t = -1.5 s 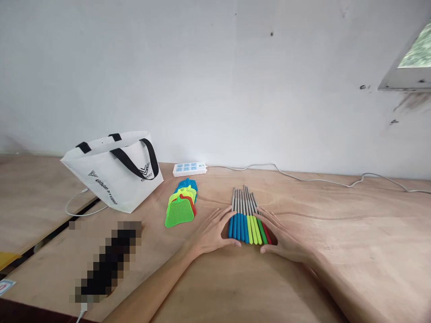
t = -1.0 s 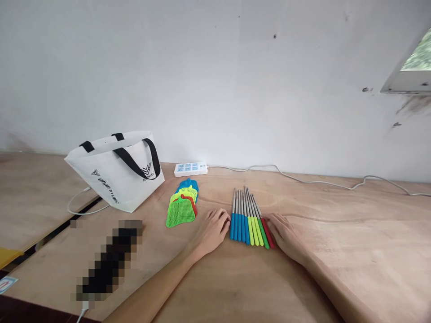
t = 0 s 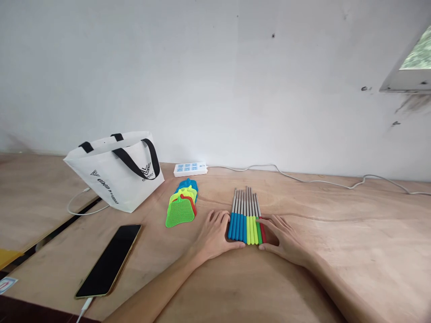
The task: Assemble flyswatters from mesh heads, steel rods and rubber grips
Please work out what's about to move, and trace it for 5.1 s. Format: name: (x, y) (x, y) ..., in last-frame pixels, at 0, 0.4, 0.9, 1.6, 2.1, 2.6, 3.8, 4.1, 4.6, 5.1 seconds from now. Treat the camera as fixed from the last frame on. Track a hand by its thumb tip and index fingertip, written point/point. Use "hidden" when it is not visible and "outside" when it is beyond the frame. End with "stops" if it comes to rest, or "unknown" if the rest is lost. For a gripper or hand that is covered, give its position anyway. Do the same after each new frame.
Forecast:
steel rod with green grip: (258, 223) (258, 222) (257, 222) (258, 220) (258, 220) (241, 216) (261, 222) (259, 220) (259, 224) (258, 221)
steel rod with red grip: (261, 224) (261, 225) (261, 224) (262, 222) (262, 222) (256, 229) (267, 234) (270, 236) (267, 239) (266, 232)
left hand: (246, 248)/(233, 225) (244, 243)/(232, 225) (245, 244)/(232, 225) (226, 222)/(230, 225) (228, 224)/(231, 223) (234, 225)/(238, 215) (233, 225)/(237, 215) (234, 227)/(235, 216) (242, 247)/(238, 219) (242, 247)/(236, 215)
right hand: (260, 246)/(255, 222) (258, 245)/(254, 221) (257, 239)/(254, 221) (272, 219)/(266, 218) (266, 217)/(261, 211) (248, 214)/(246, 210) (261, 215)/(256, 207) (261, 216)/(254, 210) (257, 224)/(250, 219) (267, 259)/(258, 217)

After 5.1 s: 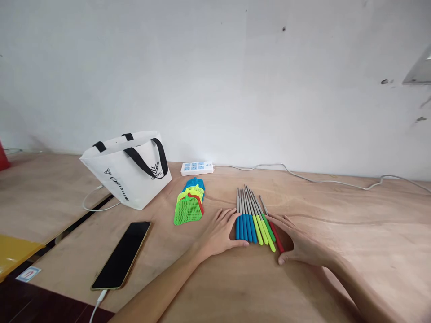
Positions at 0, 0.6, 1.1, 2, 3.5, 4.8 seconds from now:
steel rod with red grip: (274, 232) (269, 228) (269, 226) (268, 226) (269, 226) hidden
left hand: (250, 247)/(244, 215) (250, 245)/(243, 216) (250, 244)/(243, 217) (249, 247)/(243, 215) (249, 243)/(243, 217) (247, 237)/(241, 216)
right hand: (276, 260)/(265, 216) (268, 247)/(260, 221) (267, 242)/(260, 221) (268, 242)/(260, 222) (269, 243)/(261, 223) (256, 240)/(255, 220)

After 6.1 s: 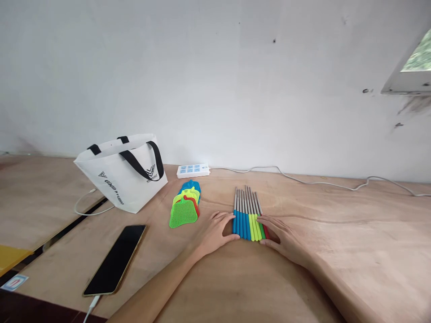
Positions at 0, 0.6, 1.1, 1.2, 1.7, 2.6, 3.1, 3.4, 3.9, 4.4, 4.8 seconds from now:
right hand: (261, 241)/(256, 221) (257, 239)/(252, 221) (258, 238)/(253, 222) (257, 239)/(252, 222) (252, 236)/(248, 221) (261, 239)/(257, 220) stops

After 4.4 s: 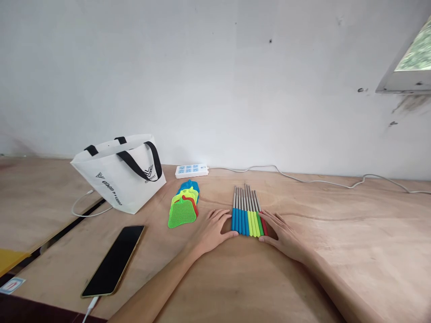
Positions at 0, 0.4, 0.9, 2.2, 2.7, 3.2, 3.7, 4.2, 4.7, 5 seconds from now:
left hand: (238, 233)/(234, 218) (237, 230)/(237, 218) (238, 232)/(238, 216) (237, 229)/(236, 216) (237, 228)/(238, 218) (237, 230)/(239, 220) (233, 223)/(232, 214) (232, 221)/(230, 213) (234, 225)/(232, 215) (235, 226)/(235, 217)
right hand: (259, 238)/(257, 213) (260, 239)/(257, 214) (264, 240)/(260, 213) (261, 235)/(257, 213) (252, 223)/(253, 216) (262, 221)/(260, 214) (261, 221)/(258, 216) (259, 215)/(256, 209) (255, 216)/(253, 206) (256, 218)/(254, 211)

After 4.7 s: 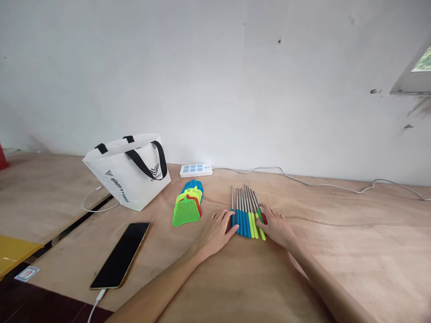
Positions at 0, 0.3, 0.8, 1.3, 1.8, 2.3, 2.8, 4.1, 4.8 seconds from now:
bunch of three steel rods: hidden hidden hidden (238, 196) (242, 197) (222, 185) (238, 194) (269, 204) (233, 187)
bunch of three blue rubber grips: (241, 223) (239, 223) (243, 223) (239, 221) (240, 220) (219, 209) (232, 225) (260, 239) (243, 217)
steel rod with blue grip: (233, 214) (233, 213) (235, 213) hidden hidden hidden (207, 212) stops
steel rod with blue grip: (246, 215) (246, 215) (248, 216) (245, 216) (238, 218) (229, 220) (217, 224) stops
bunch of steel rods with yellow grips: (253, 219) (254, 220) (255, 220) (254, 220) (249, 220) (228, 222) (223, 219) stops
steel rod with green grip: (259, 213) (258, 213) (261, 220) (260, 219) (254, 217) (231, 214) hidden (230, 223) (230, 223)
steel rod with red grip: (263, 215) (265, 220) (267, 228) (266, 230) (258, 220) hidden hidden (236, 214) (236, 214)
left hand: (238, 226)/(236, 216) (239, 227)/(239, 218) (240, 217)/(235, 211) (234, 217)/(236, 207) (236, 214)/(236, 199) (225, 204)/(220, 193) (240, 214)/(234, 199) (271, 224)/(265, 216) (243, 204)/(247, 206)
right hand: (259, 218)/(258, 207) (260, 220)/(259, 212) (262, 217)/(258, 211) (262, 218)/(258, 211) (256, 218)/(251, 212) (232, 217)/(230, 210) (249, 207)/(242, 205) (270, 200)/(261, 201) (240, 219)/(236, 212)

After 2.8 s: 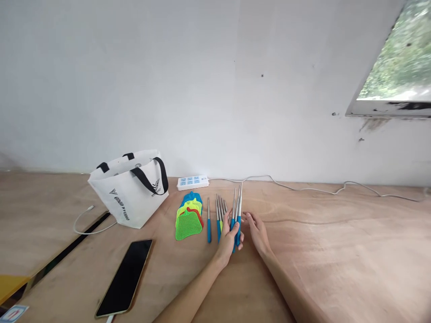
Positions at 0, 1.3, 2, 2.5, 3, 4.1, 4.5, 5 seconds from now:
bunch of three steel rods: (238, 203) (266, 211) (233, 197) (222, 211) (217, 214) (194, 241) (205, 227) (214, 228)
bunch of three blue rubber grips: (236, 232) (260, 243) (245, 224) (241, 234) (241, 242) (275, 226) (275, 224) (283, 231)
steel rod with blue grip: (209, 223) (209, 223) (209, 223) (209, 223) (209, 223) (209, 223) (215, 225) (223, 227)
bunch of steel rods with yellow grips: (223, 223) (223, 223) (223, 223) (223, 223) (223, 223) (223, 223) (223, 223) (231, 228)
left hand: (242, 222)/(234, 208) (268, 228)/(262, 222) (243, 212)/(246, 213) (215, 194)/(225, 199) (218, 202)/(224, 212) (200, 211)/(198, 224) (211, 211)/(211, 217) (222, 209)/(220, 217)
right hand: (247, 215)/(240, 213) (266, 207)/(257, 208) (241, 226)/(236, 220) (239, 228)/(239, 238) (234, 235)/(234, 240) (272, 223)/(271, 224) (273, 219)/(270, 213) (233, 232)/(231, 231)

